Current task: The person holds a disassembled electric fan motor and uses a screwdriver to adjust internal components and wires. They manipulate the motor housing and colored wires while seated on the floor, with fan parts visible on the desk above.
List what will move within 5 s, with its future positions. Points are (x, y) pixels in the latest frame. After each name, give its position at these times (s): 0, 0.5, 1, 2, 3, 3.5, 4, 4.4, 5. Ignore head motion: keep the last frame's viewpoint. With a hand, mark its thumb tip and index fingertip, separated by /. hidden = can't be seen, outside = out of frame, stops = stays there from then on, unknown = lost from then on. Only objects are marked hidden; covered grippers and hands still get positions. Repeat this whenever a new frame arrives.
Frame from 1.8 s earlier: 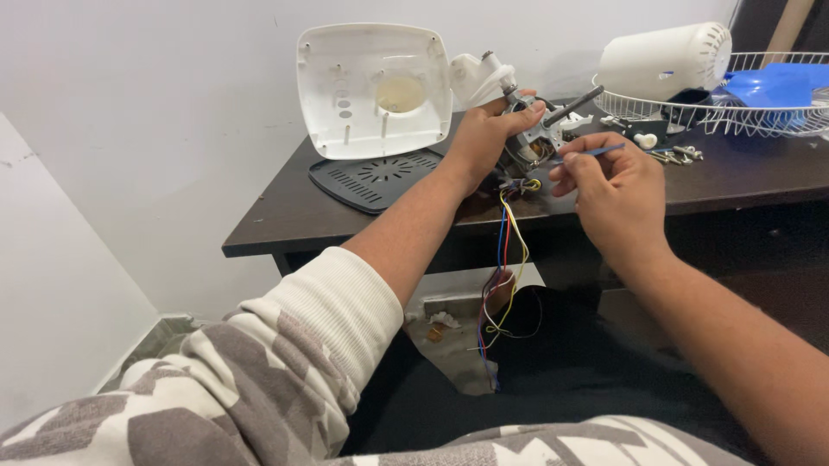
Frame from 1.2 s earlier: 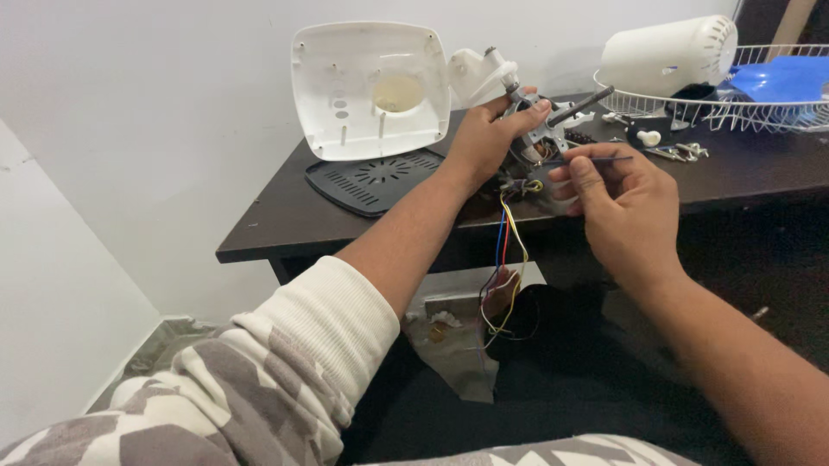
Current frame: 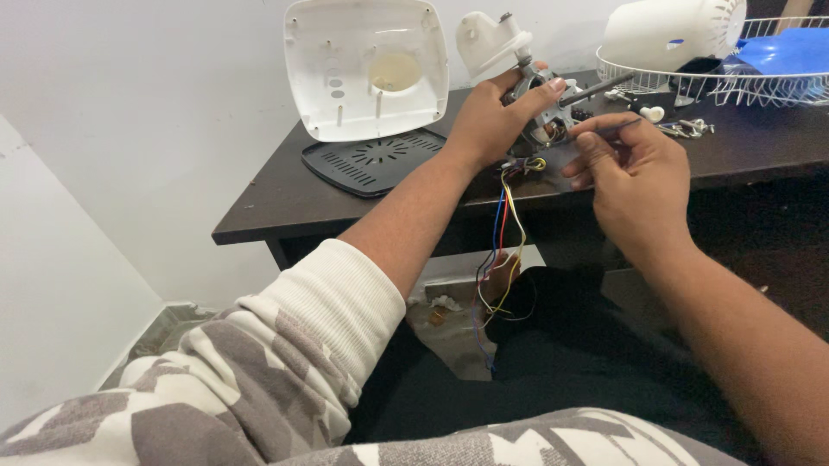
fan motor with colored wires: (539, 109) (539, 112) (538, 106) (546, 111) (554, 118) stops
thin blue screwdriver tool: (592, 132) (593, 122) (578, 132) (591, 138) (597, 154) stops
left hand: (558, 89)/(546, 74) (559, 86)/(545, 87) (551, 71)/(541, 86) (561, 75)/(541, 85) (571, 82)/(546, 89) stops
right hand: (580, 136)/(573, 135) (586, 130)/(601, 103) (591, 145)/(581, 131) (596, 122)/(594, 141) (604, 141)/(599, 158) (598, 166)/(601, 152) (604, 157)/(604, 139) (603, 133)/(594, 153) (606, 159)/(606, 141)

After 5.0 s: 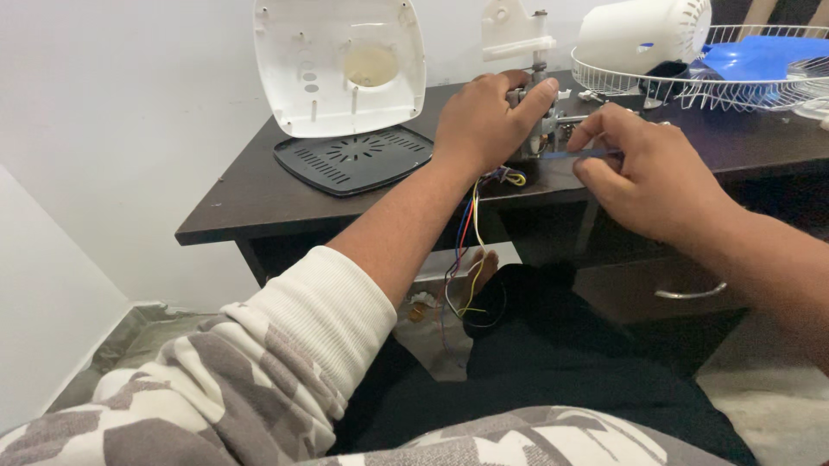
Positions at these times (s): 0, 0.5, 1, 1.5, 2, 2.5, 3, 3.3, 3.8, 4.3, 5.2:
right hand: (587, 165)/(586, 147) (580, 156)/(582, 146) (576, 161)/(574, 149) (570, 154)/(580, 164) (604, 151)/(581, 160) (588, 166)/(581, 156) (591, 147)/(573, 171) (586, 161)/(584, 173) (578, 171)/(585, 160) (572, 168)/(578, 157) (577, 156)/(575, 169)

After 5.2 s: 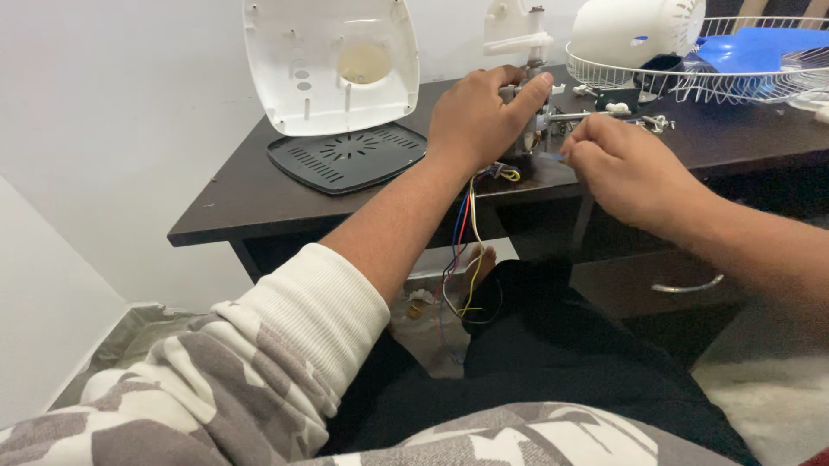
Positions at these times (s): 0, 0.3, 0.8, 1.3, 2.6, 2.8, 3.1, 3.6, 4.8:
right hand: (570, 146)/(569, 160) (567, 165)/(564, 152) (564, 150)/(565, 154) (562, 159)/(562, 164) (558, 160)/(570, 163) (549, 163)/(553, 175) (553, 159)/(557, 153) (568, 166)/(569, 161) (605, 152)/(579, 147)

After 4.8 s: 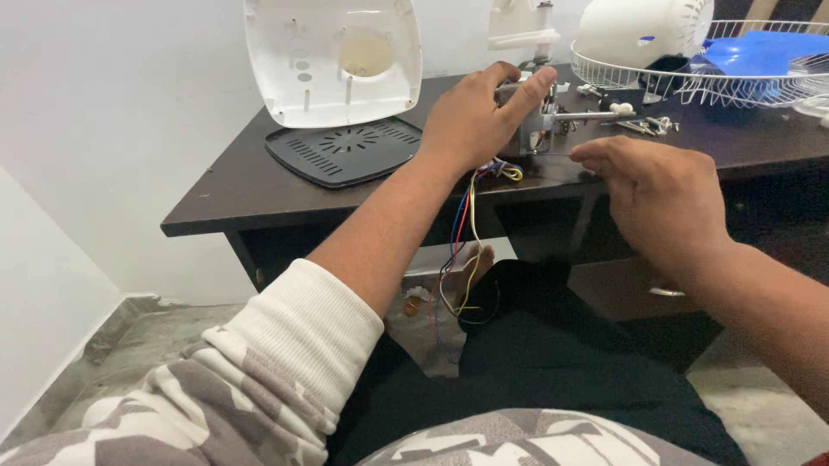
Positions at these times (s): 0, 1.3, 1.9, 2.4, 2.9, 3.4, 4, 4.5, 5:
thin blue screwdriver tool: (565, 155) (568, 161) (552, 174) (550, 168) (541, 170) (542, 171) (544, 172) (536, 169) (546, 175)
left hand: (548, 89)/(514, 81) (558, 97)/(520, 86) (550, 96)/(529, 85) (549, 93)/(536, 91) stops
right hand: (606, 155)/(580, 149) (592, 147)/(580, 154) (580, 167)/(559, 173) (564, 175)/(565, 169) (551, 163)/(550, 168) (552, 177)/(554, 183) (552, 176)/(553, 167) (559, 166)/(550, 172) (562, 169)/(560, 176)

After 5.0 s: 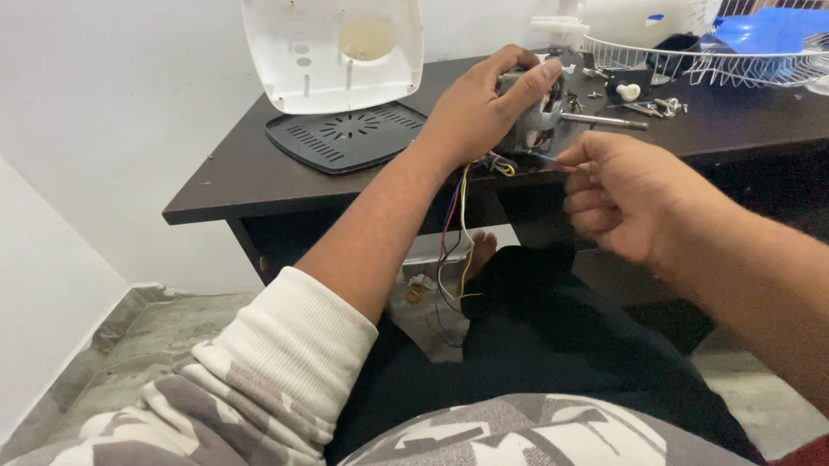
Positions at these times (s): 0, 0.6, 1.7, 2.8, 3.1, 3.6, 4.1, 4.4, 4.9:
fan motor with colored wires: (530, 110) (529, 109) (518, 349) (513, 353) (515, 353) (519, 354) (521, 352) (539, 356) (558, 360)
thin blue screwdriver tool: (551, 159) (568, 162) (518, 278) (543, 293) (537, 288) (537, 295) (549, 297) (591, 304) (622, 346)
left hand: (549, 77)/(536, 73) (541, 69)/(534, 78) (522, 280)/(536, 344) (496, 272)/(523, 312) (500, 304)/(531, 306) (535, 371)/(536, 311) (551, 377)/(541, 316) (574, 397)/(545, 321) (581, 412)/(548, 318)
right hand: (567, 153)/(565, 160) (586, 168)/(576, 157) (541, 271)/(533, 271) (557, 309)/(552, 292) (558, 298)/(547, 283) (581, 288)/(553, 282) (585, 294)/(559, 280) (621, 296)/(604, 285) (666, 366)/(642, 354)

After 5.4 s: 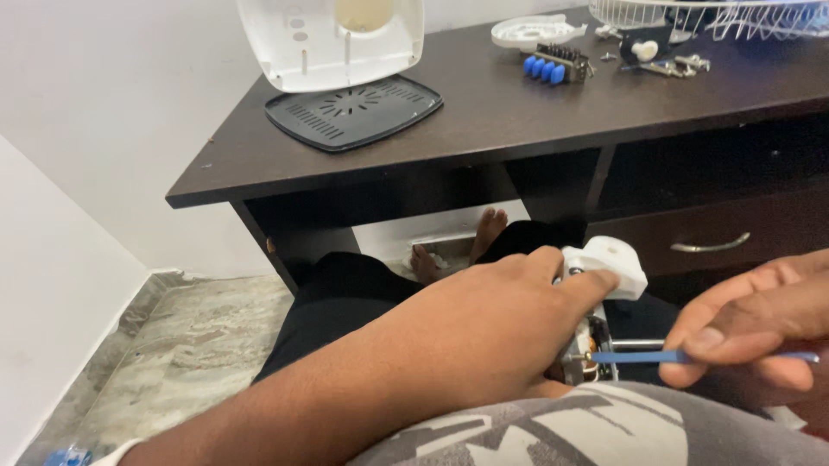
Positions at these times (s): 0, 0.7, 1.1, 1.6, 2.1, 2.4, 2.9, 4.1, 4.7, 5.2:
fan motor with colored wires: (576, 340) (554, 329) (530, 323) (510, 322) (501, 327) (504, 328) (503, 330) (503, 327) (513, 332) (514, 330)
thin blue screwdriver tool: (667, 356) (610, 334) (583, 323) (572, 326) (569, 315) (569, 315) (553, 312) (546, 297) (567, 321) (570, 322)
left hand: (587, 408)/(611, 276) (589, 393)/(604, 290) (569, 390)/(547, 268) (551, 383)/(517, 280) (495, 358)/(504, 260) (502, 362)/(503, 259) (498, 360)/(506, 254) (492, 346)/(514, 278) (517, 367)/(515, 264) (530, 355)/(504, 261)
right hand: (691, 337)/(678, 366) (665, 384)/(630, 361) (614, 335)/(599, 317) (605, 319)/(608, 312) (601, 329)/(573, 308) (599, 339)/(576, 292) (577, 338)/(569, 300) (569, 317)/(563, 293) (587, 312)/(598, 332) (605, 349)/(594, 320)

